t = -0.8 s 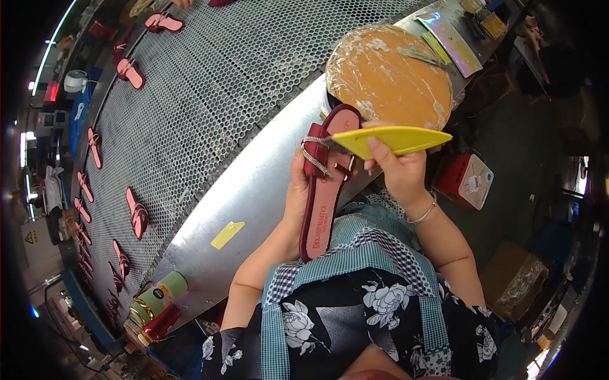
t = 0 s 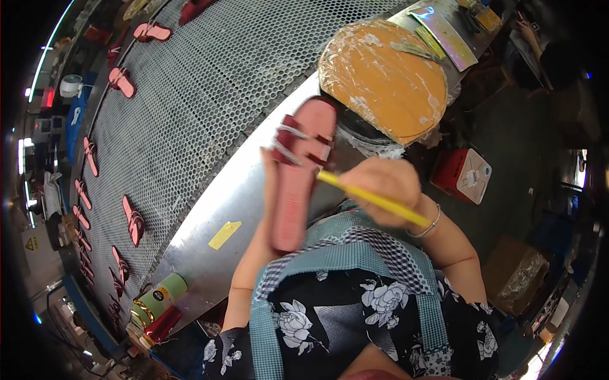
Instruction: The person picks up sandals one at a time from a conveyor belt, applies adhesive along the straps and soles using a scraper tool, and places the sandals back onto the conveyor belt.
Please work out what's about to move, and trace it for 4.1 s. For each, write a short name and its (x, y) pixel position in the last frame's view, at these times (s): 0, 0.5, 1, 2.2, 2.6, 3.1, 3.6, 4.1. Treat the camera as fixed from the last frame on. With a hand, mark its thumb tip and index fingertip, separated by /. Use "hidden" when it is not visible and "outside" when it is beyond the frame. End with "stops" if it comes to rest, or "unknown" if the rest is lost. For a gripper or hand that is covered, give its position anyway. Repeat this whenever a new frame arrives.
maroon sandal with pink insole: (300, 171) (196, 129) (295, 134) (324, 136) (319, 138) (329, 129) (169, 129) (125, 154)
yellow scraper tool: (373, 199) (394, 107) (398, 131) (381, 145) (371, 185) (387, 127) (438, 108) (446, 89)
left hand: (275, 139)/(307, 129) (187, 154)/(200, 139) (254, 132)/(275, 131) (297, 135)/(320, 132) (287, 136)/(310, 129) (299, 131)/(325, 128) (145, 142)/(160, 133) (56, 170)/(72, 124)
right hand: (351, 192)/(344, 178) (387, 120)/(388, 113) (382, 134)/(374, 127) (361, 148)/(352, 137) (347, 185)/(344, 173) (370, 133)/(357, 124) (426, 110)/(408, 99) (434, 90)/(420, 83)

